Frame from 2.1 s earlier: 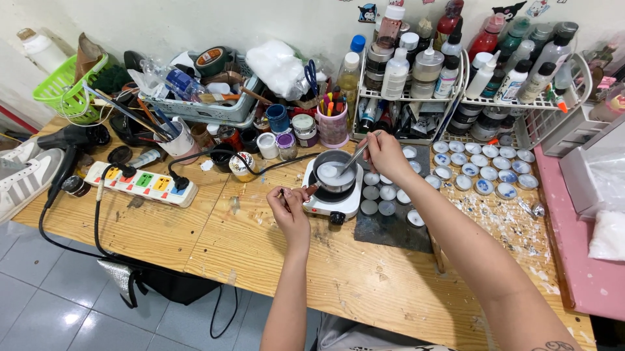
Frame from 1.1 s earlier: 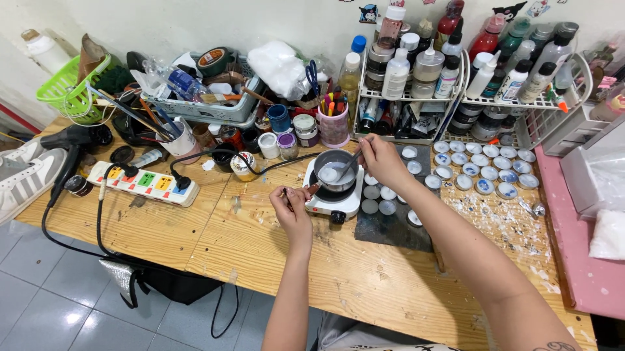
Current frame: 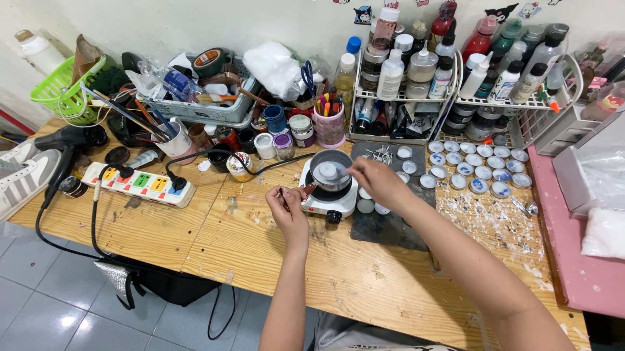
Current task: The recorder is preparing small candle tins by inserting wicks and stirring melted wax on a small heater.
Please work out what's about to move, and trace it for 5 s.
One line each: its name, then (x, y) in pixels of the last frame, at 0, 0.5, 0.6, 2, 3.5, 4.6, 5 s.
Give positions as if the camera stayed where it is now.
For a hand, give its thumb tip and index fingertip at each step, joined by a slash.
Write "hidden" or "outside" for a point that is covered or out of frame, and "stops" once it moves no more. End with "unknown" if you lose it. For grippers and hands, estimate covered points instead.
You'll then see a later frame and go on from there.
metal spoon: (343, 173) (344, 169) (344, 165) (335, 151) (331, 169) (323, 166) (340, 170)
right hand: (348, 172)/(353, 173) (355, 160)/(360, 160) (354, 151)/(358, 148) (337, 128)/(341, 131) (327, 163)/(328, 165) (309, 153)/(315, 159) (349, 167)/(347, 162)

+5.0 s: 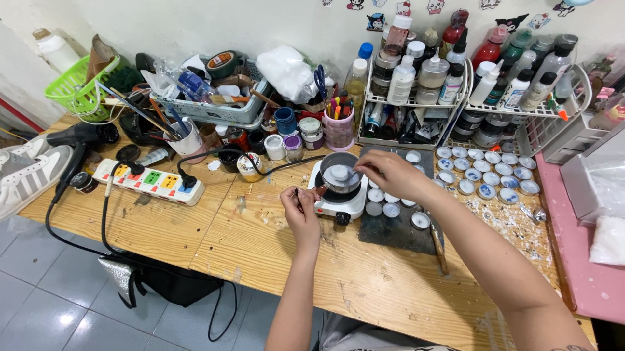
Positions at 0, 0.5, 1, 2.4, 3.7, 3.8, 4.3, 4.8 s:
metal spoon: (352, 174) (345, 159) (352, 160) (346, 178) stops
left hand: (303, 191)/(303, 191) (303, 190)/(303, 190) (303, 190)/(303, 190) (303, 191)/(303, 191) (303, 201)/(303, 200) (305, 201)/(304, 200) (316, 204)/(309, 202) (317, 208)/(312, 200)
right hand: (360, 171)/(359, 167) (352, 142)/(347, 144) (361, 138)/(358, 145) (351, 178)/(358, 177) (356, 179)/(359, 178) (356, 178)/(359, 177) (355, 172)/(356, 173) (351, 175)/(354, 176)

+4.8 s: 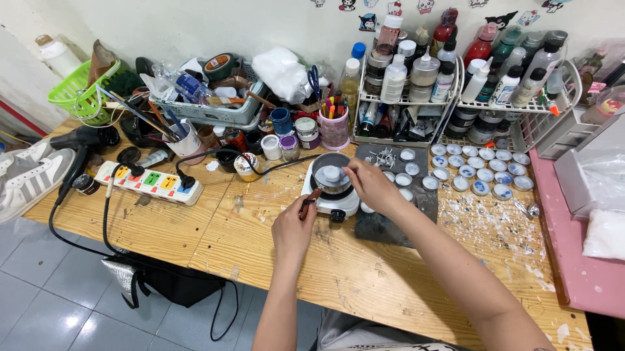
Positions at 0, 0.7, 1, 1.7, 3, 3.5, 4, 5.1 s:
metal spoon: (343, 174) (345, 164) (350, 169) (349, 171) (331, 158) (339, 178) (325, 168) (327, 166)
right hand: (346, 172)/(349, 173) (354, 148)/(355, 151) (358, 153)/(362, 159) (356, 162)/(361, 166) (318, 147)/(331, 138) (336, 185)/(345, 183) (300, 151)/(309, 147) (308, 145)/(314, 143)

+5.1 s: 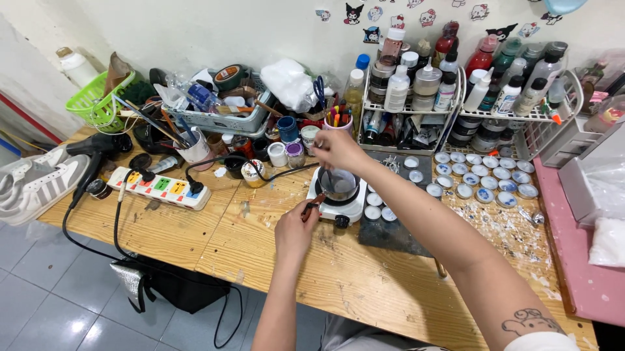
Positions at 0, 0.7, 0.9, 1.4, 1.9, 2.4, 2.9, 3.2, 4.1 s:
metal spoon: (329, 173) (344, 176) (339, 179) (332, 166) (354, 168) (356, 171) (360, 166) (360, 167) (355, 170)
right hand: (311, 152)/(316, 150) (349, 168)/(351, 169) (326, 175)/(333, 177) (319, 146)/(331, 150) (359, 144)/(359, 159) (371, 145)/(366, 161) (381, 144)/(374, 157) (381, 144)/(374, 158) (365, 147)/(363, 160)

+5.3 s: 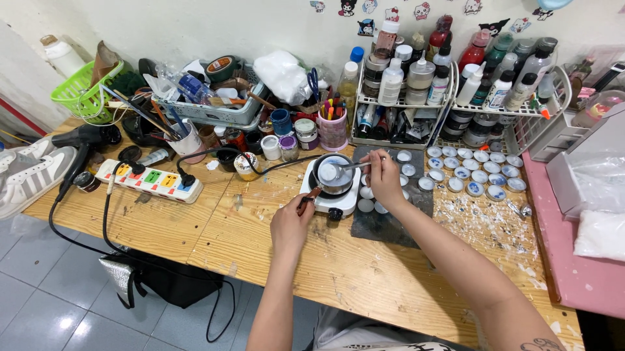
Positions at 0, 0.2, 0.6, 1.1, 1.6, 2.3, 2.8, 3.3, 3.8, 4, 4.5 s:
right hand: (372, 153)/(365, 162) (370, 158)/(363, 164) (360, 165)/(357, 166) (355, 165)/(353, 170) (348, 168)/(355, 171) (361, 152)/(360, 161) (355, 166)/(357, 171) (360, 154)/(364, 163) (373, 152)/(372, 161) (374, 150)/(373, 159) (344, 138)/(351, 146)

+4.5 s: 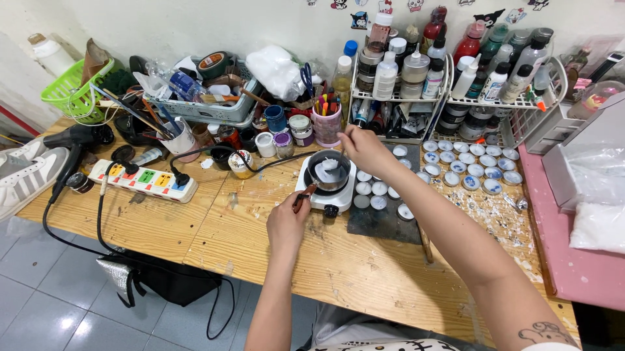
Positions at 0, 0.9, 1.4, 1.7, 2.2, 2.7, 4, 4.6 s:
metal spoon: (342, 156) (342, 149) (344, 148) (345, 150) (326, 161) (352, 150) (355, 154) (335, 155)
right hand: (340, 134)/(347, 142) (340, 123)/(345, 130) (339, 121)/(345, 126) (338, 118)/(343, 123) (319, 147)/(328, 148) (357, 124)/(361, 136) (372, 128)/(369, 142) (341, 131)/(340, 145)

